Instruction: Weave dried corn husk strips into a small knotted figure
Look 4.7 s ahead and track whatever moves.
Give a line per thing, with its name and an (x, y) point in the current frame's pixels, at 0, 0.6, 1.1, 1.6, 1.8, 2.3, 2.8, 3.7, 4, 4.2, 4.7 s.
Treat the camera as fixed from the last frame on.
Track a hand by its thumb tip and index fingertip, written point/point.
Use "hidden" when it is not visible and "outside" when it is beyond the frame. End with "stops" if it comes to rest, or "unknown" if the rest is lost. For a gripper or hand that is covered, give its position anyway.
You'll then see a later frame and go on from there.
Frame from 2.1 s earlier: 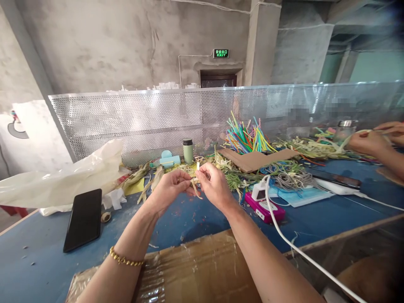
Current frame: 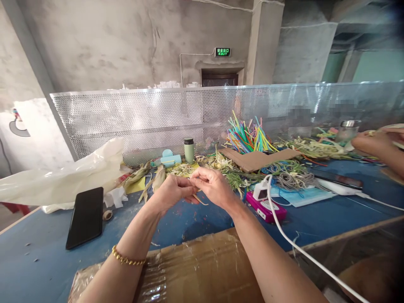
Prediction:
knotted corn husk strip: (193, 185) (191, 177) (189, 173) (189, 173) (187, 175) (189, 173) (189, 172) (190, 169) (190, 169) (190, 169) (195, 170)
left hand: (202, 188)/(200, 193) (195, 174)/(191, 179) (194, 170)/(190, 175) (192, 169)/(190, 175) (190, 170)/(190, 173) (192, 168)/(189, 173) (192, 168)/(191, 169) (195, 170)/(191, 168) (193, 169)/(190, 169) (193, 168)/(190, 167) (198, 172)/(197, 172)
right hand: (192, 178)/(194, 183) (199, 167)/(205, 178) (188, 178)/(193, 191) (189, 182)/(193, 188) (190, 186)/(192, 189) (189, 178)/(192, 182) (190, 176)/(191, 180) (190, 173)/(191, 177) (188, 175)/(191, 180) (189, 174)/(192, 181) (198, 170)/(201, 177)

